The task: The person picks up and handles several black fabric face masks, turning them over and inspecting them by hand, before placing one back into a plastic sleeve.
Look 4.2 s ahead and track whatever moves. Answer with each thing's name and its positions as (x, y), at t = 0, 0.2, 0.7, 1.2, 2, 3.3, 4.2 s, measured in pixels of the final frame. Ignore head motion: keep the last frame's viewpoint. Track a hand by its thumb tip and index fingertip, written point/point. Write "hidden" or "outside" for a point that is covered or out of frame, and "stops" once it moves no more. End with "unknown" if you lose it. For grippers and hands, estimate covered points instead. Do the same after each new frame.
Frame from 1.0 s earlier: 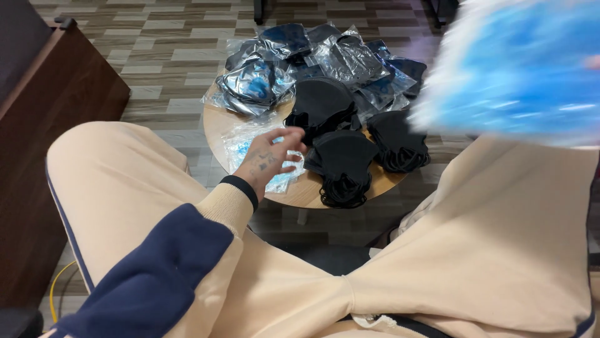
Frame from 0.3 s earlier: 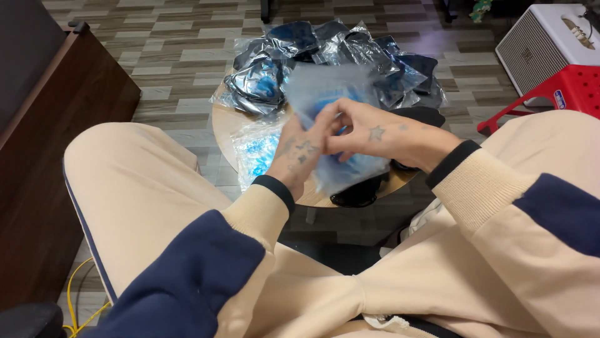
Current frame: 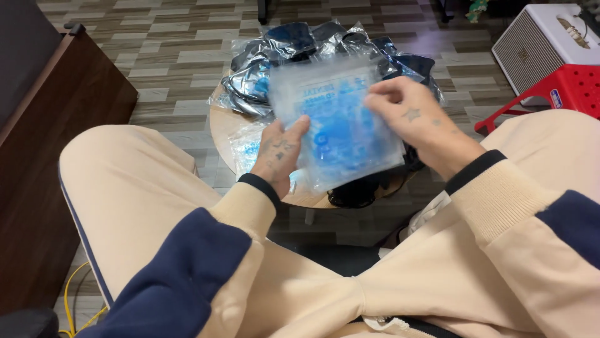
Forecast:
stack of clear plastic sleeves with blue print: (336, 122) (335, 131) (270, 139) (265, 145) (256, 144) stops
black fabric face mask: (375, 156) (375, 156) (375, 156) (375, 156) (376, 155) (304, 163) (305, 157)
left hand: (305, 117)/(293, 120) (317, 109)/(303, 120) (263, 133)/(243, 139) (231, 164)/(237, 140) (295, 152)/(294, 142) (308, 157)/(294, 156) (291, 149)/(298, 147)
right hand: (358, 101)/(369, 94) (345, 97)/(368, 110) (373, 119)/(387, 118) (389, 133)/(391, 131) (380, 160)/(382, 130) (360, 157)/(364, 138) (383, 130)/(380, 128)

